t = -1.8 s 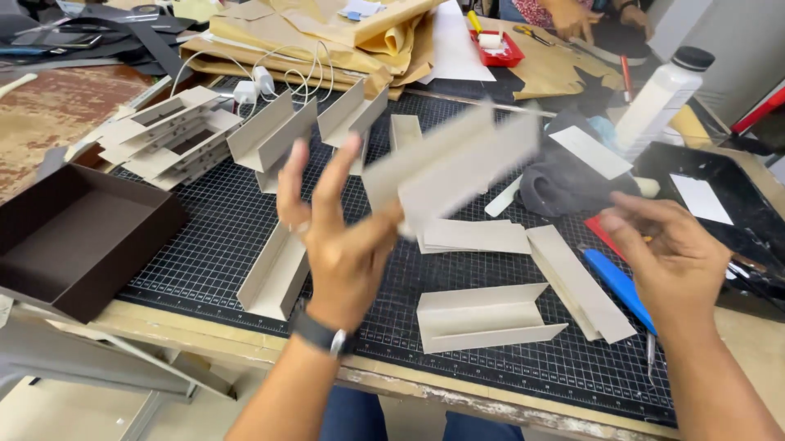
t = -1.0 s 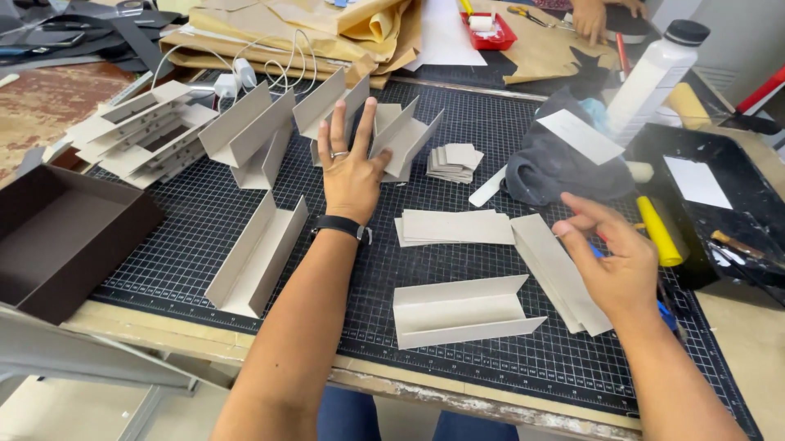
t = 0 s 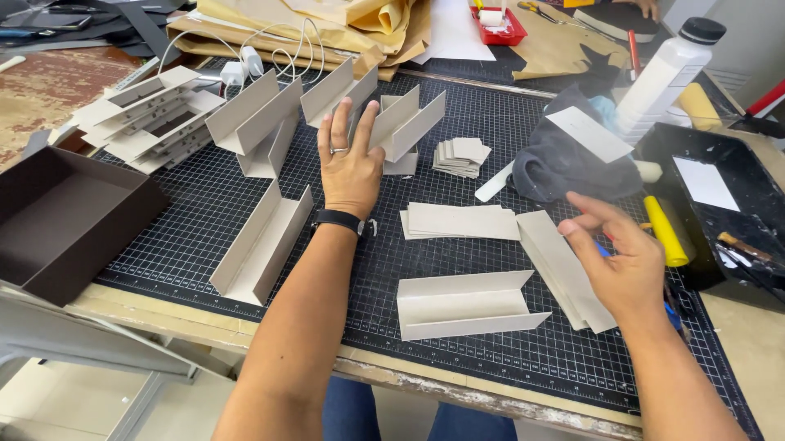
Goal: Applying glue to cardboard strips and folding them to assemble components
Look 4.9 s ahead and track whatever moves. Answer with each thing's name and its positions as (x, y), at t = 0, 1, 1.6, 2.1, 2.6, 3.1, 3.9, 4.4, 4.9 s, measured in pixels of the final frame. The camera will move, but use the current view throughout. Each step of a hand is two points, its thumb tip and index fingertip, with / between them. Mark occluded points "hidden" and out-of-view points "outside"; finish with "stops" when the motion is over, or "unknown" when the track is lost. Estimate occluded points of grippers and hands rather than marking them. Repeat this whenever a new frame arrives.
grey cardboard U-channel: (467, 306) (467, 306) (467, 306) (467, 306) (467, 306) (467, 306) (467, 306) (467, 306) (384, 306)
left hand: (380, 142)/(370, 166) (399, 161)/(402, 170) (347, 340)/(369, 316) (321, 339)/(341, 314) (227, 320)/(199, 286) (187, 311)/(128, 272) (104, 378)/(53, 355) (345, 365)/(337, 307) (324, 377)/(289, 312)
right hand: (567, 226)/(571, 211) (571, 226)/(576, 229) (577, 260)/(578, 228) (551, 314)/(556, 266) (567, 316)/(564, 280) (312, 198)/(340, 194) (218, 174)/(256, 180) (602, 293)/(583, 273) (482, 249)/(472, 249)

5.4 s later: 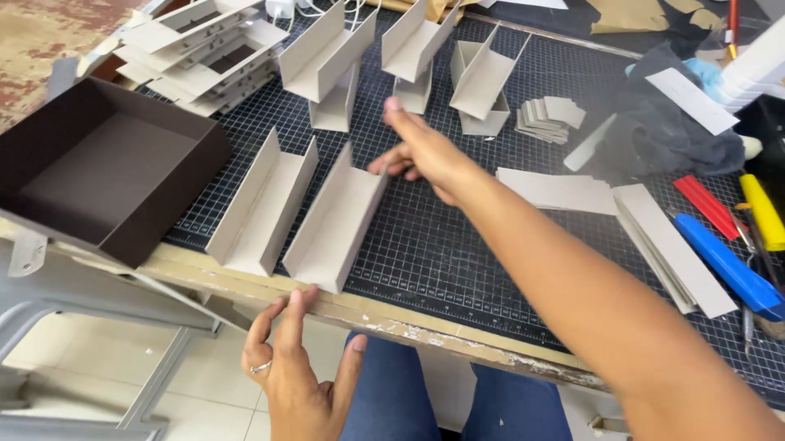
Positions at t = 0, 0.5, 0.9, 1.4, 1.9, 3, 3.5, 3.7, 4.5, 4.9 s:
flat grey cardboard strip: (557, 191) (557, 191) (558, 188) (595, 258) (610, 306) (610, 309) (588, 312) stops
flat grey cardboard strip: (673, 249) (673, 249) (673, 249) (673, 249) (673, 249) (708, 254) (774, 307) (760, 280) (727, 285) (725, 278)
left hand: (358, 334)/(295, 294) (373, 342)/(331, 327) (476, 329)/(451, 299) (566, 266)/(533, 202) (561, 289)/(553, 266) (603, 337)/(617, 278) (765, 323)/(765, 295) (756, 279)/(760, 258) (743, 271)/(730, 253) (736, 261)/(727, 247)
right hand: (393, 104)/(386, 114) (558, 201)/(541, 152) (577, 214)/(558, 159) (602, 304)/(592, 249) (637, 340)/(631, 333) (725, 313)/(771, 269) outside outside outside outside

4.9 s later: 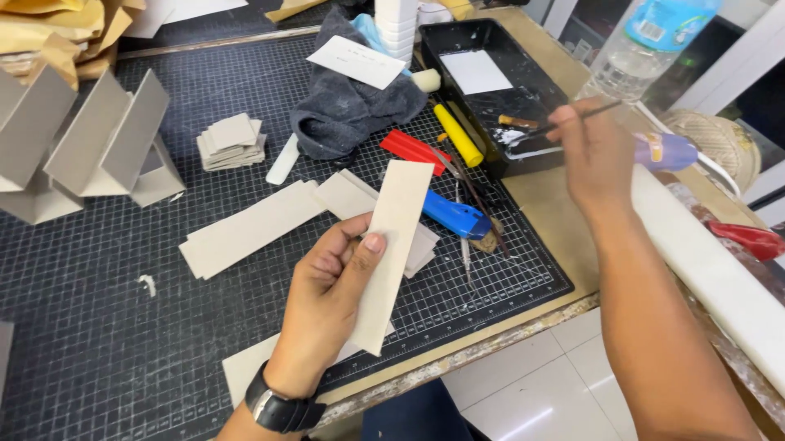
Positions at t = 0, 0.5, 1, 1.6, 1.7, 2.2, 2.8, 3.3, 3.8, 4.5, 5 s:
flat grey cardboard strip: (390, 255) (381, 251) (374, 248) (375, 249) (376, 249) (381, 253) (389, 263) stops
thin black glue brush: (562, 124) (602, 138) (516, 323) (511, 320) (508, 311) (517, 274) (545, 217) (597, 147) (567, 116) (613, 129) (545, 299)
left hand: (376, 243)/(388, 219) (365, 235)/(383, 215) (363, 232)/(381, 217) (364, 232)/(382, 218) (365, 233)/(383, 217) (371, 238)/(391, 220) (381, 244)/(403, 232) (385, 248)/(408, 234) (383, 246)/(408, 233) (382, 245)/(404, 234) (384, 248)/(401, 250)
right hand: (567, 110)/(561, 118) (604, 131)/(589, 137) (547, 320)/(511, 323) (541, 314)/(506, 315) (537, 308)/(501, 309) (546, 269)/(513, 271) (581, 209)/(548, 213) (628, 139)/(612, 148) (575, 99)/(555, 121) (638, 117)/(619, 129) (592, 296)/(547, 294)

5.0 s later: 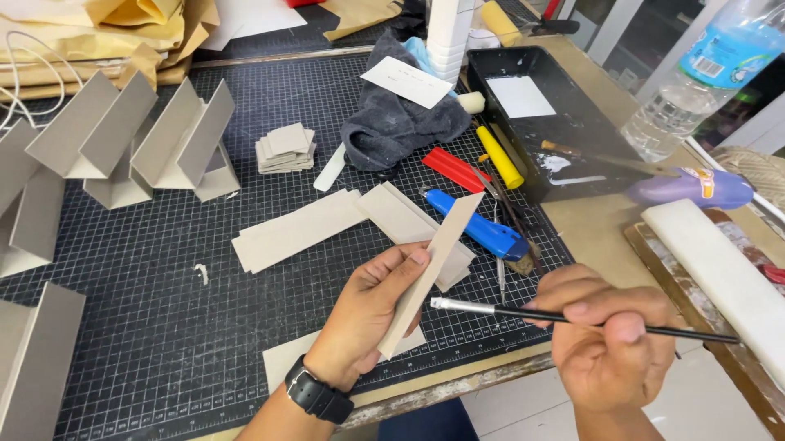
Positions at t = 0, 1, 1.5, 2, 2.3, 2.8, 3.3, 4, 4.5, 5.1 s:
thin black glue brush: (583, 320) (588, 284) (614, 241) (622, 236) (627, 232) (618, 154) (620, 149) (667, 208) (629, 234) (628, 246)
right hand: (633, 320)/(585, 314) (631, 279)/(592, 274) (655, 244)/(619, 240) (664, 238)/(627, 234) (673, 230)/(634, 225) (618, 142)/(600, 158) (629, 135)/(611, 146) (708, 201)/(680, 202) (669, 233)/(632, 232) (668, 246)/(631, 241)

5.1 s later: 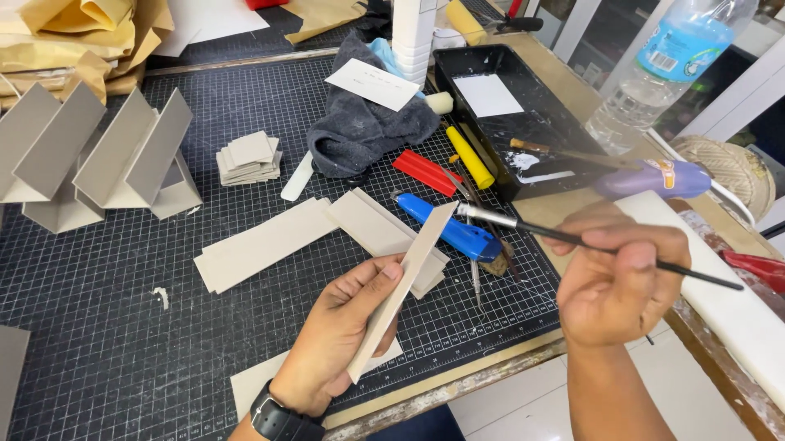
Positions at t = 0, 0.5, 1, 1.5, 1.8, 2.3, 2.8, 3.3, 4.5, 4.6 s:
thin black glue brush: (596, 247) (582, 251) (586, 243) (573, 294) (566, 291) (575, 282) (546, 298) (540, 332) (482, 394) (490, 376)
right hand: (634, 246)/(598, 241) (624, 256)/(586, 253) (630, 240)/(594, 239) (625, 292)/(585, 284) (616, 292)/(576, 284) (626, 290)/(592, 277) (598, 302)/(569, 292) (603, 336)/(566, 318) (555, 403)/(508, 380) (553, 394)/(505, 374)

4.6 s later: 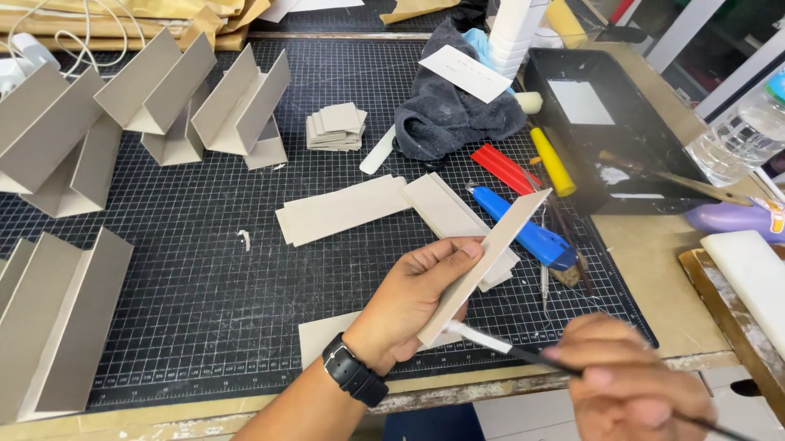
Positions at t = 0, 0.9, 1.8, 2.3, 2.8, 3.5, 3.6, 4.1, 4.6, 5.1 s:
flat grey cardboard strip: (483, 267) (484, 274) (481, 277) (461, 254) (452, 238) (361, 307) (387, 308) (383, 346) stops
thin black glue brush: (595, 379) (657, 330) (712, 262) (702, 198) (670, 218) stops
left hand: (477, 248)/(494, 253) (478, 254)/(490, 267) (477, 256)/(493, 265) (462, 244)/(502, 238) (446, 223)/(479, 207) (275, 287)/(329, 254) (193, 287)/(243, 245) (298, 370)/(299, 363) (306, 367)/(306, 366) (309, 371)/(307, 368)
right hand: (652, 414)/(591, 384) (701, 358)/(650, 335) (761, 278)/(688, 278) (671, 185)/(667, 185) unknown

